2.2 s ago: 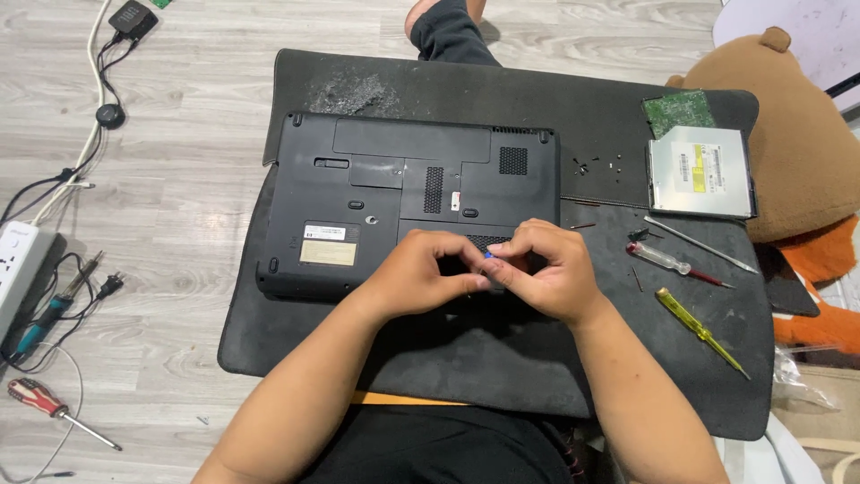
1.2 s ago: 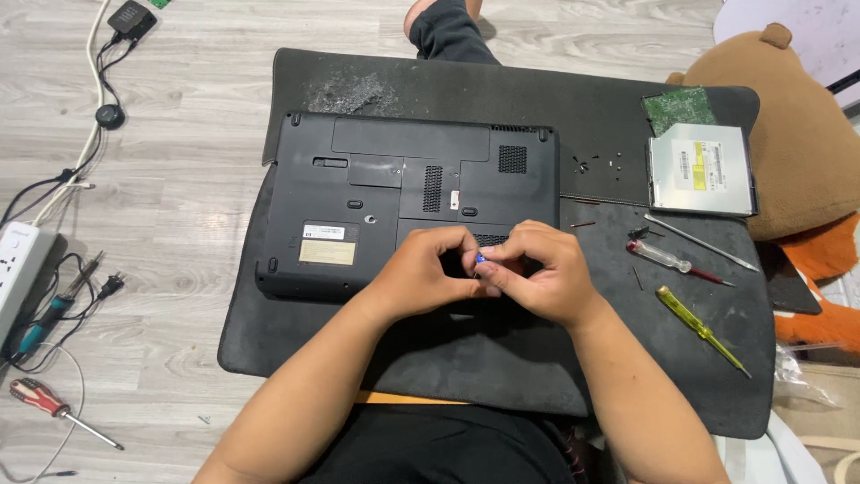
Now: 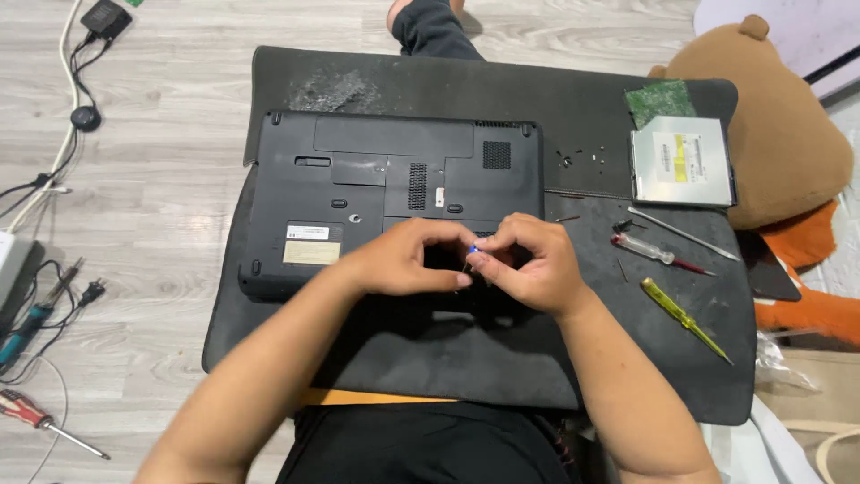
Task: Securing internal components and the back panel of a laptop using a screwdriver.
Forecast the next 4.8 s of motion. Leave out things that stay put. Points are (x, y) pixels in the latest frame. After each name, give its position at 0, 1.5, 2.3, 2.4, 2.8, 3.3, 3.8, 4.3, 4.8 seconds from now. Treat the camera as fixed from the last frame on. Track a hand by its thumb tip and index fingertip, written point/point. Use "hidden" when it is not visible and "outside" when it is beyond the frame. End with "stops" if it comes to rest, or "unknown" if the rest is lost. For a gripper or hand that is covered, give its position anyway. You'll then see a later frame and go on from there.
left hand: (473, 282)/(479, 266) (473, 283)/(484, 260) (479, 292)/(479, 265) (473, 282)/(481, 269) (481, 288)/(471, 266) (473, 283)/(461, 264) (476, 282)/(468, 261) (475, 293)/(465, 266) (473, 291)/(457, 268)

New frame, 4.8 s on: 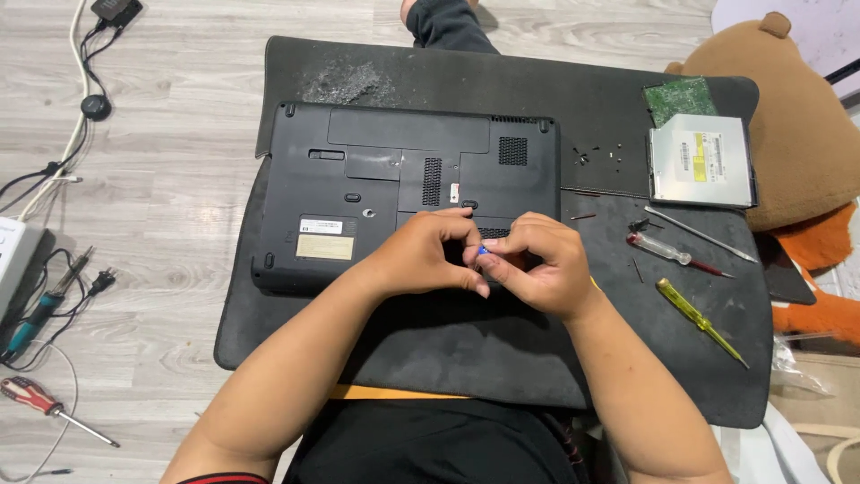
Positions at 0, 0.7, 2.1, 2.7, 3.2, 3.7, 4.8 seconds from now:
left hand: (488, 288)/(471, 264) (483, 280)/(490, 274) (484, 281)/(493, 273) (481, 273)/(491, 269) (484, 276)/(488, 271) (489, 285)/(484, 269) (484, 271)/(497, 266)

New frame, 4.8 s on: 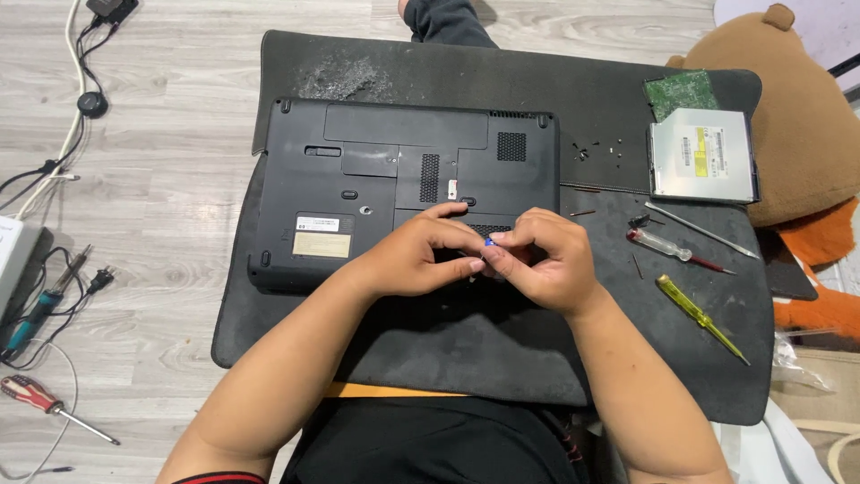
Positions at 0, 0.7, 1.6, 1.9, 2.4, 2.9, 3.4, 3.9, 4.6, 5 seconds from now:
left hand: (482, 268)/(495, 262) (488, 285)/(470, 259) (487, 285)/(479, 261) (483, 278)/(486, 270) (483, 279)/(481, 273) (484, 280)/(480, 266) (487, 280)/(483, 262) (486, 280)/(478, 264) (483, 275)/(489, 269) (484, 278)/(486, 271)

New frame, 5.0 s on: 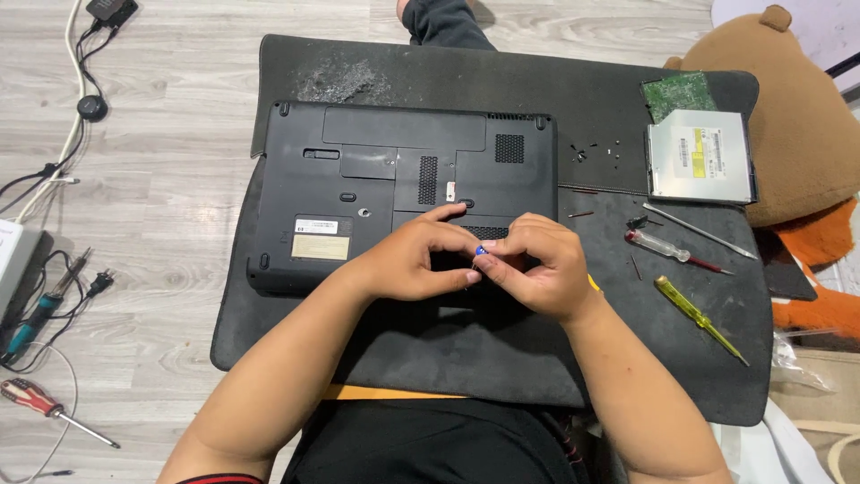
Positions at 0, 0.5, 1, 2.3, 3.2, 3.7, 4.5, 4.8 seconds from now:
left hand: (483, 279)/(484, 272) (479, 278)/(486, 274) (490, 295)/(470, 264) (479, 282)/(474, 273) (481, 285)/(471, 270) (486, 293)/(471, 275) (484, 290)/(463, 270) (477, 278)/(474, 267)
right hand: (478, 256)/(487, 254) (479, 257)/(487, 254) (472, 255)/(487, 243) (471, 266)/(463, 240) (470, 266)/(462, 243) (463, 283)/(459, 258) (463, 258)/(468, 251) (482, 255)/(457, 252)

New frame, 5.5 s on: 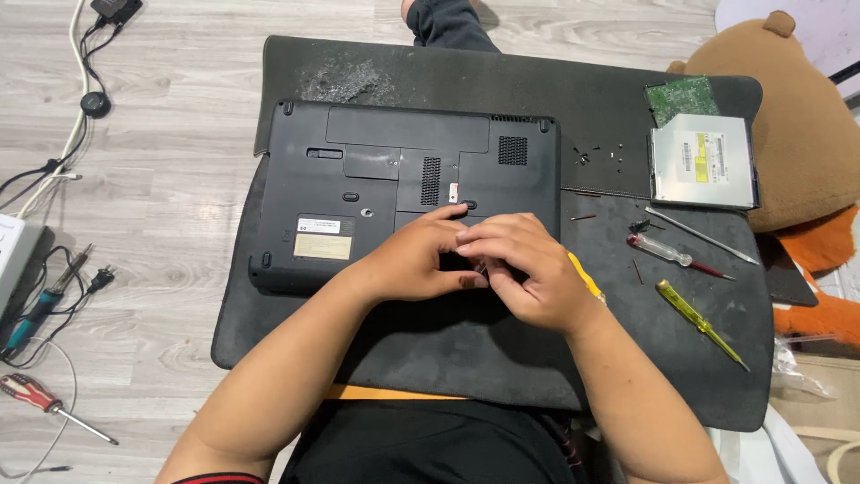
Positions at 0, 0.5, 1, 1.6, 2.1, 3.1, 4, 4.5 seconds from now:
blue-capped precision screwdriver: (481, 265) (485, 261) (479, 278) (477, 274) hidden hidden (749, 170) (730, 161)
left hand: (486, 284)/(481, 273) (486, 293)/(481, 267) (481, 302)/(462, 282) (485, 298)/(464, 278) (484, 294)/(465, 277) (473, 285)/(475, 267) (488, 304)/(507, 266) (453, 213)/(461, 189)
right hand: (485, 255)/(463, 253) (464, 270)/(461, 255) (463, 289)/(459, 279) (470, 278)/(465, 265) (476, 269)/(467, 271) (472, 265)/(458, 253) (700, 169)/(736, 202) (642, 186)/(728, 176)

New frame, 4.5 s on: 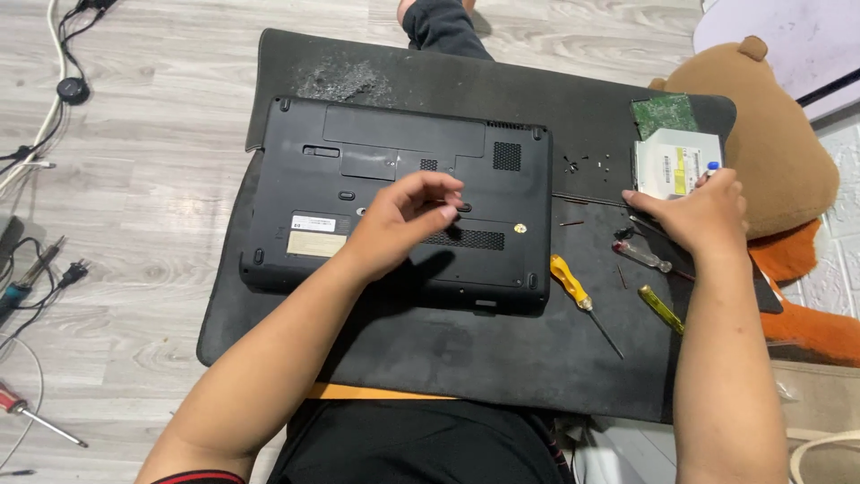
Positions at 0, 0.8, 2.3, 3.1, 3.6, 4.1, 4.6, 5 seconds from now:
blue-capped precision screwdriver: (708, 173) (529, 235) (587, 170) (576, 173) (513, 226) (492, 266) (492, 266) (505, 258)
silver optical drive: (677, 165) (492, 246) (415, 214) (413, 219) (405, 222) stops
left hand: (450, 214)/(458, 190) (433, 202)/(455, 166) (397, 188)/(388, 165) (401, 186)/(380, 172) (396, 185)/(384, 175) (394, 178)/(384, 174) stops
right hand: (627, 194)/(705, 187) (504, 325)/(525, 232) (568, 172)/(572, 167) (555, 171)/(564, 171) (499, 228)/(495, 224) (470, 264)/(473, 264) (467, 267)/(471, 264) (472, 258)/(475, 258)

